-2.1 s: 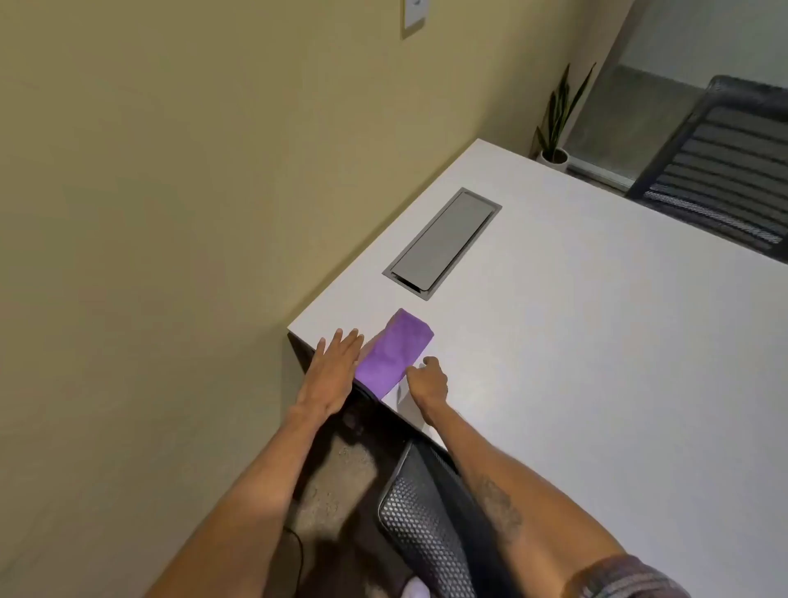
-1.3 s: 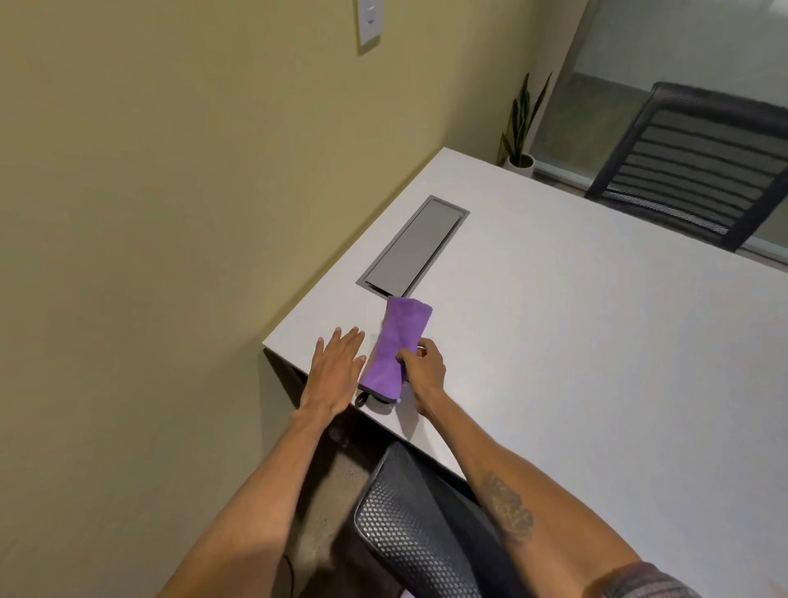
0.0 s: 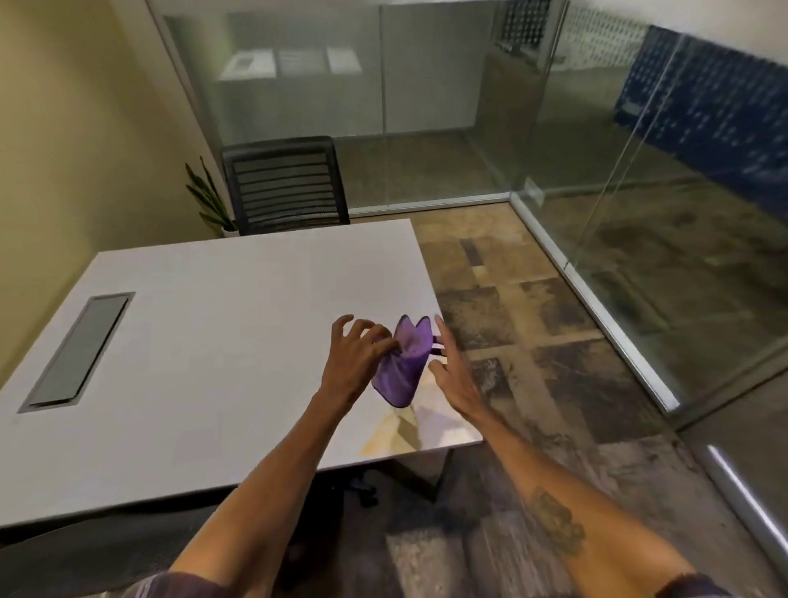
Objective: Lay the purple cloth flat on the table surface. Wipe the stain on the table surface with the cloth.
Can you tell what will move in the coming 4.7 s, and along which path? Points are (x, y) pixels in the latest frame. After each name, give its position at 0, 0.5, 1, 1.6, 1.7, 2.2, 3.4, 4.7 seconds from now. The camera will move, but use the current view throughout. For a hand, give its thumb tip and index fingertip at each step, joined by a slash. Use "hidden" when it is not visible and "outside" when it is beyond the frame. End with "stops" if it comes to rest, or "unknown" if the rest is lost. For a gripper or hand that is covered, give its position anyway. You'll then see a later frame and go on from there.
purple cloth with black trim: (403, 364) (467, 420) (454, 413) (447, 395) (446, 392) (436, 385) (437, 376) (447, 398)
left hand: (384, 364)/(396, 355) (456, 395)/(460, 378) (444, 382)/(442, 362) (422, 354)/(419, 346) (421, 350)/(417, 343) (388, 362)/(388, 363) (361, 390)/(354, 368) (350, 391)/(345, 371)
right hand: (436, 366)/(438, 321) (501, 404)/(497, 397) (483, 382)/(480, 382) (462, 350)/(458, 355) (459, 347)/(454, 351) (451, 362)/(452, 374) (426, 361)/(453, 341) (436, 383)/(443, 364)

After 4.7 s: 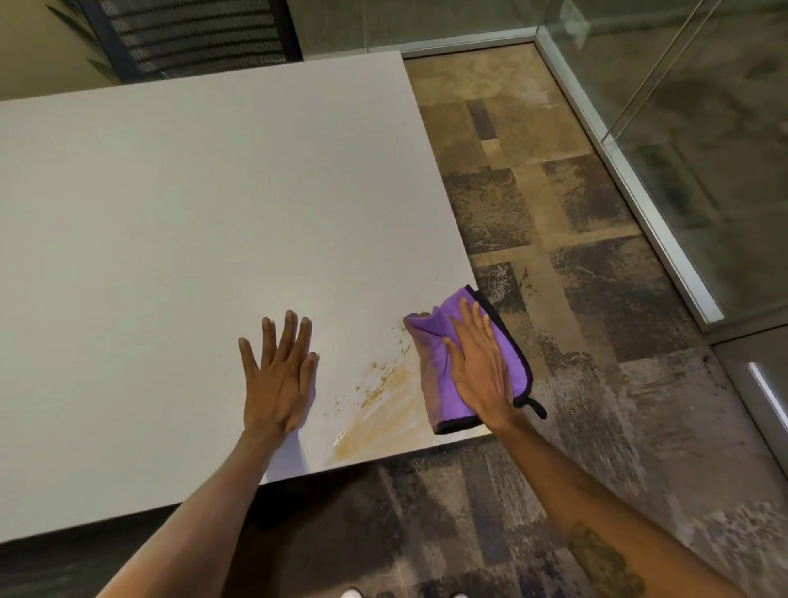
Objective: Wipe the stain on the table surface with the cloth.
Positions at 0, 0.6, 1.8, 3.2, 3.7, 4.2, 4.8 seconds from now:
purple cloth with black trim: (465, 363) (446, 308) (441, 325) (392, 391) (392, 412) (364, 407) (365, 360)
left hand: (308, 356)/(299, 321) (308, 354)/(298, 320) (281, 361)/(267, 330) (257, 377)/(239, 347) (256, 378)/(239, 348) (241, 378)/(222, 354) (247, 382)/(222, 359)
right hand: (448, 338)/(459, 306) (411, 297)/(433, 255) (416, 305)/(430, 271) (359, 374)/(368, 333) (358, 395)/(374, 357) (348, 383)/(369, 357) (326, 341)/(340, 310)

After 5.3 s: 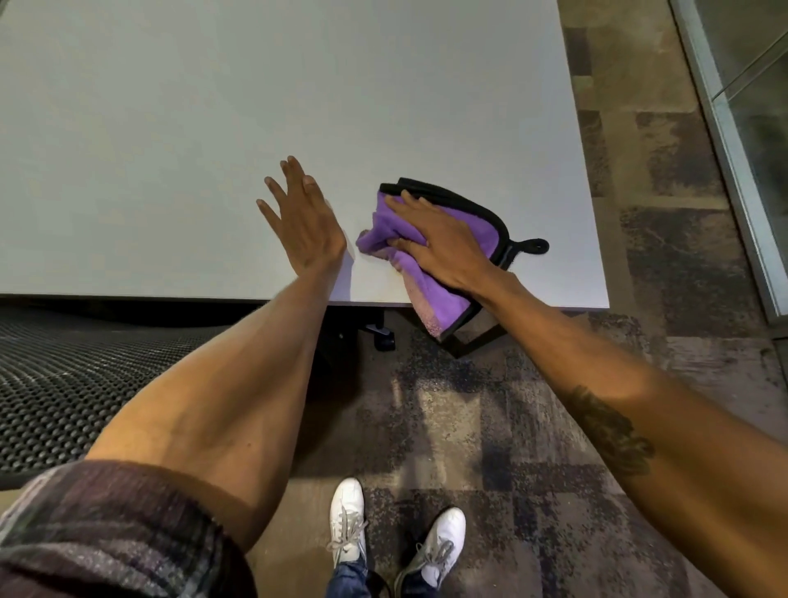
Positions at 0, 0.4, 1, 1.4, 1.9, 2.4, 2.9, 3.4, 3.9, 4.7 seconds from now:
purple cloth with black trim: (435, 253) (432, 306) (422, 298) (420, 297) (539, 305) (425, 302) (496, 297) (580, 302) (651, 343) (605, 316)
left hand: (302, 200)/(285, 166) (314, 196)/(301, 161) (328, 201)/(317, 164) (333, 203)/(319, 168) (343, 200)/(334, 168) (362, 195)/(355, 163) (366, 198)/(355, 166) (414, 205)/(410, 169) (419, 202)/(413, 169) (426, 203)/(417, 172)
right hand: (392, 241)/(391, 201) (390, 310)/(373, 274) (393, 322)/(369, 308) (400, 310)/(370, 305) (502, 309)/(479, 300) (393, 315)/(372, 305) (468, 315)/(445, 309) (548, 316)/(524, 306) (612, 339)/(594, 315) (615, 272)/(599, 277)

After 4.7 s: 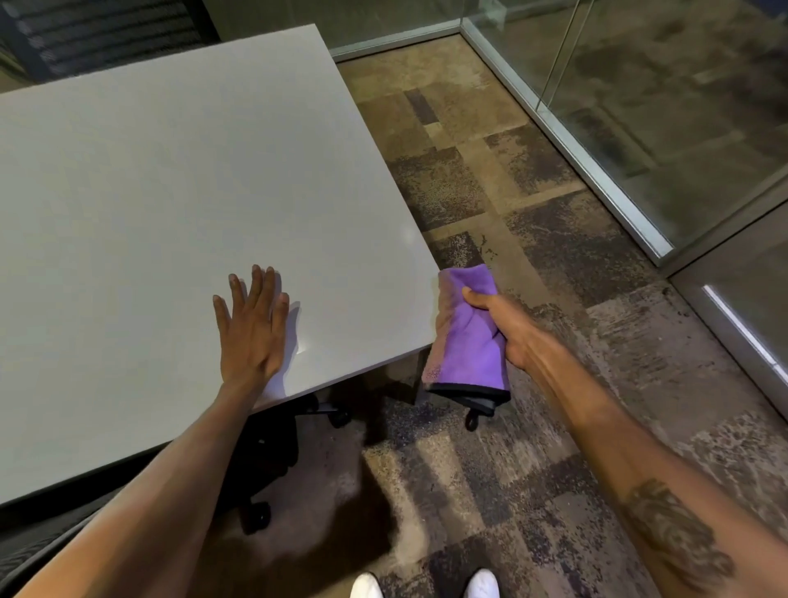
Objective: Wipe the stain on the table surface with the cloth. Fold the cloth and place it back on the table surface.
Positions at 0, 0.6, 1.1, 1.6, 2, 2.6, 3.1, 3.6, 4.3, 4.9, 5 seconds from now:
purple cloth with black trim: (468, 337) (423, 276) (393, 226) (393, 223) (409, 279) (372, 250) (331, 299) (284, 404) (280, 423) (307, 375) (315, 376)
left hand: (278, 298)/(265, 273) (278, 297)/(264, 268) (279, 295)/(263, 269) (278, 296)/(262, 268) (275, 295)/(262, 270) (271, 297)/(256, 269) (234, 288)/(217, 264) (181, 286)/(165, 274) (176, 303)/(183, 288) (257, 333)/(246, 286) (271, 342)/(261, 279)
right hand: (458, 298)/(452, 305) (432, 229)/(427, 248) (402, 176)/(400, 201) (400, 177)/(403, 201) (424, 227)/(429, 245) (358, 206)/(379, 188) (296, 265)/(306, 238) (245, 360)/(242, 326) (261, 390)/(252, 367) (249, 331)/(294, 225) (251, 332)/(298, 217)

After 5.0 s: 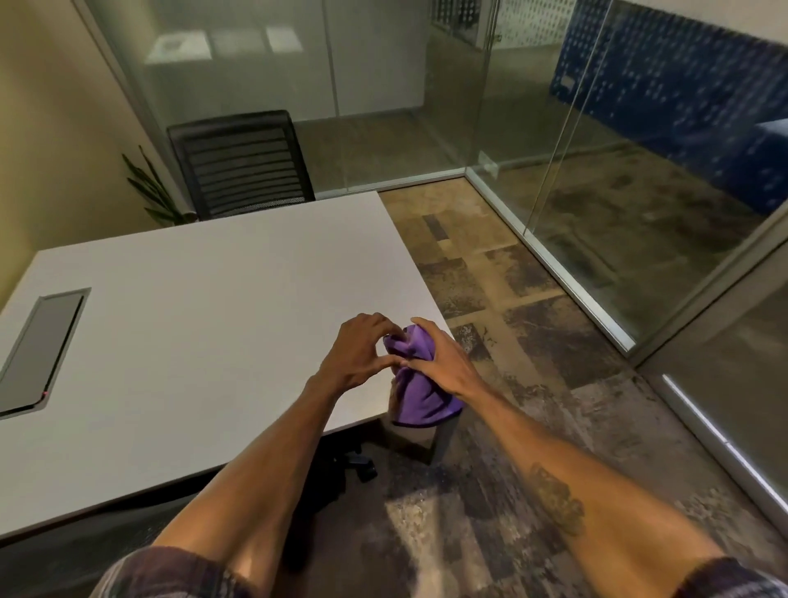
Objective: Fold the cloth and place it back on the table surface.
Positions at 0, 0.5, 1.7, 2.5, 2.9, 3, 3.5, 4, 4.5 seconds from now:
purple cloth with black trim: (421, 379) (417, 366) (417, 342) (379, 328) (394, 330) (391, 332) (381, 330) (303, 302) (177, 340)
left hand: (412, 361)/(402, 341) (412, 348)/(417, 340) (399, 321)/(407, 309) (380, 282)/(374, 276) (362, 268)/(369, 264) (362, 271)/(368, 266) (348, 317)/(344, 321) (279, 301)/(277, 304) (142, 346)/(142, 349)
right hand: (398, 360)/(412, 318) (428, 364)/(434, 316) (434, 314)/(431, 299) (392, 310)/(409, 275) (394, 292)/(405, 295) (393, 285)/(404, 295) (391, 279)/(391, 301) (299, 282)/(310, 283) (164, 319)/(181, 322)

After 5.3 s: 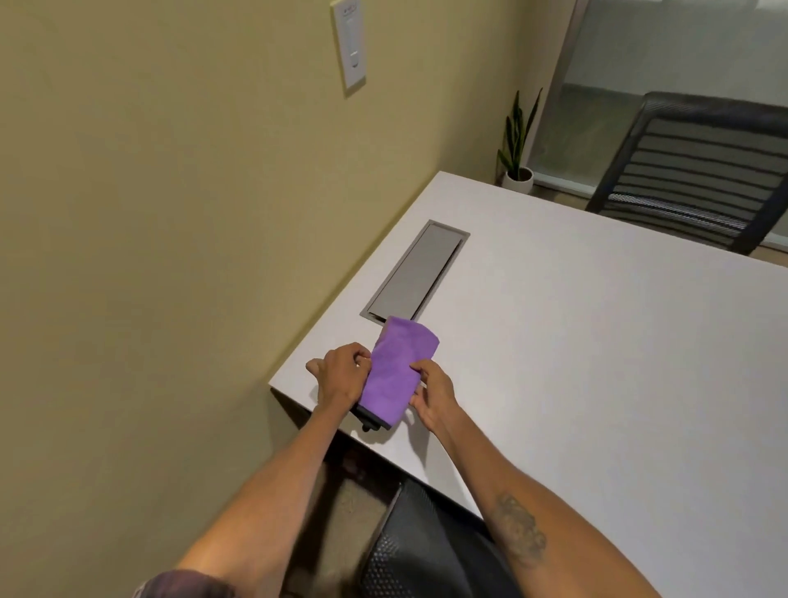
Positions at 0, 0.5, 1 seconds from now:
purple cloth with black trim: (394, 371) (384, 386) (387, 387)
left hand: (355, 358)/(366, 360) (344, 368)/(353, 371) (356, 368)/(360, 380)
right hand: (405, 370)/(405, 364) (395, 379)/(398, 369) (410, 383)/(430, 371)

